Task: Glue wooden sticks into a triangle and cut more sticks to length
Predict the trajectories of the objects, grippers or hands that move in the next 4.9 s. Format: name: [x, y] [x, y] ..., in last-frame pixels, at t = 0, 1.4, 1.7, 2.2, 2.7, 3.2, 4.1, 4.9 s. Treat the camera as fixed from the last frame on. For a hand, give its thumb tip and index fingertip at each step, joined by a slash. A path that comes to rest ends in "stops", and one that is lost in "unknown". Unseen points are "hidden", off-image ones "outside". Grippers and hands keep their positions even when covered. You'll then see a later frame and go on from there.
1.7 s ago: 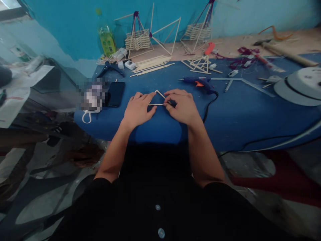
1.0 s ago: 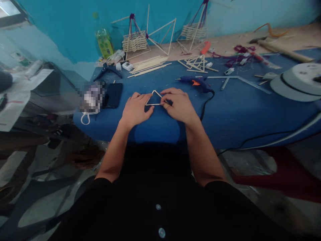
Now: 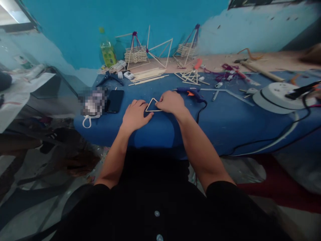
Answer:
wooden stick triangle: [153, 106] [155, 101] [159, 97] [156, 106] [152, 112] [150, 113] [155, 115] [151, 114]
left hand: [151, 112]/[149, 106] [154, 95]/[154, 95] [120, 96]/[116, 82] [158, 118]/[157, 111] [164, 119]/[158, 115] [159, 124]/[155, 122] [154, 125]/[150, 122] [161, 120]/[159, 117]
right hand: [158, 104]/[159, 104] [154, 96]/[158, 96] [161, 92]/[165, 91] [160, 102]/[166, 101] [156, 111]/[162, 109] [168, 101]/[169, 97] [160, 115]/[163, 111] [156, 114]/[159, 111]

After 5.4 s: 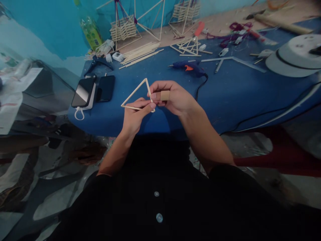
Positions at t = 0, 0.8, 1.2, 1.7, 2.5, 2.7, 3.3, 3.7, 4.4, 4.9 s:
wooden stick triangle: [141, 98] [135, 95] [135, 96] [136, 97] [138, 97] [138, 97] [138, 98] stops
left hand: [157, 103]/[155, 101] [150, 91]/[151, 98] [151, 90]/[150, 100] [148, 88]/[150, 102] [154, 91]/[154, 100] [154, 91]/[154, 101] [154, 92]/[154, 102] [155, 93]/[155, 102] stops
right hand: [147, 97]/[149, 95] [151, 104]/[154, 108] [149, 114]/[152, 109] [147, 114]/[150, 108] [149, 113]/[153, 109] [147, 116]/[153, 110] [147, 115]/[154, 110] [148, 114]/[156, 110] [152, 111]/[156, 110] [153, 109]/[155, 112]

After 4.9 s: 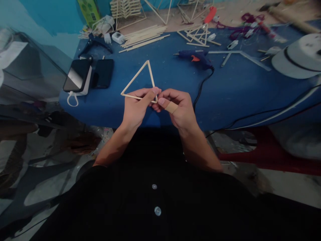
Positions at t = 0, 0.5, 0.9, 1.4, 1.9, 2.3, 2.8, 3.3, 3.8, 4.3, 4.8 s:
right hand: [157, 99]/[157, 102] [150, 109]/[157, 103] [150, 107]/[159, 101] [151, 106]/[158, 103] [156, 102]/[158, 102] [158, 100]/[160, 102] [158, 99]/[160, 103] [159, 99]/[159, 102] [157, 100]/[159, 103] [158, 102]/[157, 100] [156, 103]/[156, 103]

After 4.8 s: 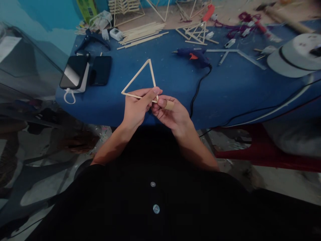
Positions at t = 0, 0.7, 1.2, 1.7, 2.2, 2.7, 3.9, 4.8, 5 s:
wooden stick triangle: [143, 85] [143, 88] [141, 87] [155, 77] [151, 82] [151, 84] [147, 100] [145, 94] [146, 93]
left hand: [162, 82]/[159, 92] [161, 88]/[159, 98] [161, 87]/[159, 94] [143, 91]/[140, 89] [136, 88]/[136, 93] [138, 91]/[137, 92] [134, 89]/[132, 91] [148, 103]/[145, 101] [147, 102]/[142, 96]
right hand: [154, 100]/[154, 100] [151, 97]/[153, 103] [149, 99]/[151, 102] [164, 93]/[165, 97] [164, 96]/[165, 99] [163, 97]/[163, 100] [157, 106]/[157, 98] [160, 96]/[160, 94] [160, 96]/[160, 93]

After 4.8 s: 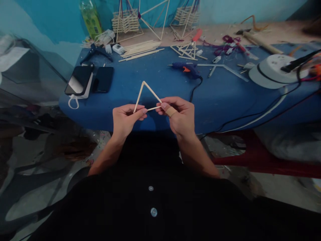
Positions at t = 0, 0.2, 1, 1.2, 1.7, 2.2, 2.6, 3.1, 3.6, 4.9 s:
wooden stick triangle: [147, 100] [148, 99] [148, 97] [150, 99] [152, 100] [148, 95] [147, 92] [187, 41] [186, 46] [186, 46]
left hand: [148, 108]/[145, 107] [147, 107]/[142, 102] [139, 106]/[137, 97] [137, 104]/[139, 96] [137, 104]/[140, 100] [138, 105]/[140, 105] [137, 99]/[141, 99] [137, 96]/[139, 95] [136, 100]/[138, 97] [135, 52]/[133, 49]
right hand: [159, 103]/[159, 101] [159, 102]/[159, 99] [160, 107]/[156, 107] [163, 103]/[159, 104] [169, 96]/[163, 99] [166, 97]/[161, 100] [166, 92]/[159, 96] [197, 36]/[196, 33] [144, 58]/[140, 55] [139, 43]/[137, 44]

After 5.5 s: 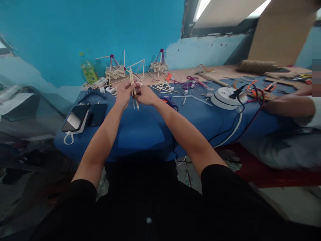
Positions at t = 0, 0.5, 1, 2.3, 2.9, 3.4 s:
single short wooden stick: hidden hidden hidden [162, 88] [138, 76] [125, 86]
left hand: [135, 83]/[138, 82] [136, 86]/[138, 84] [138, 87]/[140, 85] [140, 86]/[141, 84] [136, 85]/[136, 83] [138, 88]/[135, 89]
right hand: [136, 97]/[135, 101] [165, 90]/[165, 87] unknown

